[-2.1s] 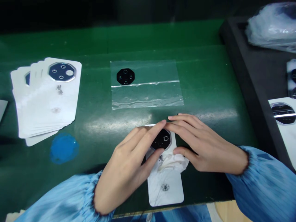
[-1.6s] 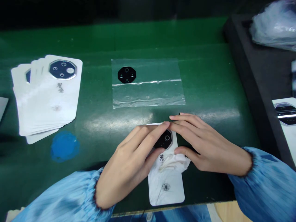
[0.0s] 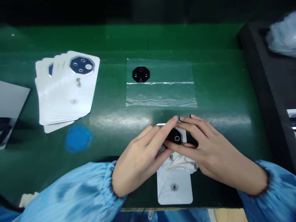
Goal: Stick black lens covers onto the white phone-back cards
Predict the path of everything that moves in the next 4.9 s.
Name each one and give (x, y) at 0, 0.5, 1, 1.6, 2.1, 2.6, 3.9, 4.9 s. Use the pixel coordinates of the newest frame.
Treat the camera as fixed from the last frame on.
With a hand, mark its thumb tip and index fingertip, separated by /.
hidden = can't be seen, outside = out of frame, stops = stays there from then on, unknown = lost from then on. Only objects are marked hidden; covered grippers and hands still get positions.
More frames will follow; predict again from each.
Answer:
white phone-back card: (174, 165) (171, 163) (173, 162) (170, 158) (167, 161) (168, 162) outside outside
white phone-back card: (78, 86) (78, 86) (78, 86) (78, 86) (78, 86) (78, 86) (78, 86) (61, 83)
white wiping cloth: (183, 163) (183, 163) (184, 161) (210, 139) (203, 161) (204, 162) outside (213, 117)
black octagonal lens cover: (173, 138) (172, 137) (170, 139) (165, 133) (162, 134) (163, 135) outside outside
blue protective film: (82, 65) (82, 65) (82, 65) (82, 65) (82, 65) (82, 65) (82, 65) (63, 56)
left hand: (171, 146)/(178, 117) (173, 156)/(171, 119) (171, 151)/(173, 121) (170, 152)/(158, 111) (160, 136)/(154, 116) (150, 128)/(154, 116) (160, 138)/(164, 136) (75, 75)/(62, 63)
right hand: (188, 145)/(166, 140) (185, 146)/(162, 144) (183, 172)/(169, 160) (190, 151)/(187, 123) (174, 166)/(182, 166) (174, 168)/(184, 168) outside (211, 119)/(200, 117)

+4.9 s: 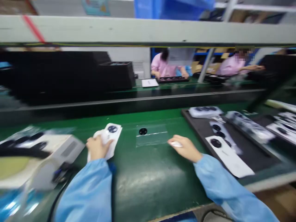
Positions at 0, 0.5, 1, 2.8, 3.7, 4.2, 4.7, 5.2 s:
white phone-back card: (110, 139) (134, 156) (163, 176) (163, 174) (161, 177) stops
white wiping cloth: (176, 144) (166, 146) (162, 160) (163, 161) stops
blue protective film: (112, 129) (133, 144) (157, 162) stops
right hand: (170, 143)/(168, 144) (160, 148)/(160, 142) (157, 172)/(160, 155) (161, 174)/(159, 155) (162, 172)/(158, 153) stops

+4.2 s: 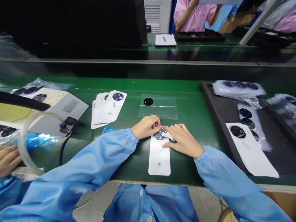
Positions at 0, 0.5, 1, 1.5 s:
left hand: (161, 127)/(160, 128) (160, 127)/(160, 128) (156, 129)/(159, 132) (154, 140)/(157, 143)

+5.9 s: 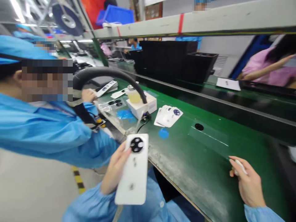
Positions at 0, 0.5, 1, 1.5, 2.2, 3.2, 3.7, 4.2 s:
white phone-back card: hidden (208, 162) (210, 158) (225, 157) (220, 152) (218, 152) (218, 152) (220, 154)
white wiping cloth: (240, 166) (230, 163) (229, 166) (261, 157) (232, 158) (229, 157) (228, 158) (264, 166)
right hand: (229, 160)/(229, 157) (232, 158)/(228, 158) (224, 166)/(225, 158) (243, 151)/(247, 147) (224, 154)/(222, 150) (223, 152)/(220, 148) (221, 151)/(221, 148) (253, 158)/(253, 156)

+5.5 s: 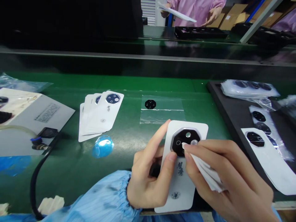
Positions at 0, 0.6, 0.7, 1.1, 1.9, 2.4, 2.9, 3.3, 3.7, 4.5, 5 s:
white phone-back card: (181, 166) (177, 164) (176, 163) (177, 163) (179, 173) (180, 170) (177, 169) (177, 172) (176, 170) (173, 169) (170, 167)
white wiping cloth: hidden (197, 163) (195, 161) (194, 160) (236, 174) (201, 169) (198, 166) (236, 179) (242, 184) (202, 178) (198, 172)
left hand: (174, 155)/(170, 119) (172, 155)/(168, 121) (171, 154)/(167, 121) (172, 152)/(169, 121) (170, 149)/(164, 116) (175, 155)/(172, 122) (172, 154)/(169, 122) (168, 149)/(163, 117) (167, 146)/(162, 115) (166, 148)/(161, 115) (164, 146)/(158, 115)

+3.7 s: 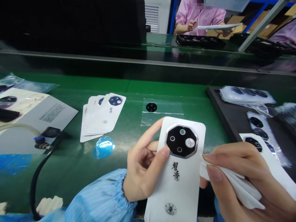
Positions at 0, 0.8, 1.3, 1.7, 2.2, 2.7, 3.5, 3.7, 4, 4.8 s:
white phone-back card: (176, 171) (174, 169) (172, 167) (174, 173) (175, 175) (175, 173) (172, 167) (173, 171) (173, 171) (170, 152)
white wiping cloth: (236, 184) (201, 178) (198, 173) (225, 177) (231, 180) (226, 181) (199, 167) (216, 166) (219, 167) (178, 158)
left hand: (167, 147)/(163, 118) (167, 149)/(163, 118) (165, 148)/(160, 118) (164, 148)/(159, 117) (166, 147)/(162, 119) (165, 148)/(160, 117) (165, 147)/(160, 118) (165, 144)/(160, 117) (165, 143)/(160, 118) (164, 143)/(160, 124)
right hand: (205, 167)/(202, 162) (191, 158)/(182, 154) (184, 157)/(177, 156) (196, 163)/(193, 162) (202, 165)/(200, 166) (196, 163)/(193, 163) (189, 159)/(179, 155) (199, 158)/(193, 160) (204, 160)/(198, 161) (179, 165)/(174, 160)

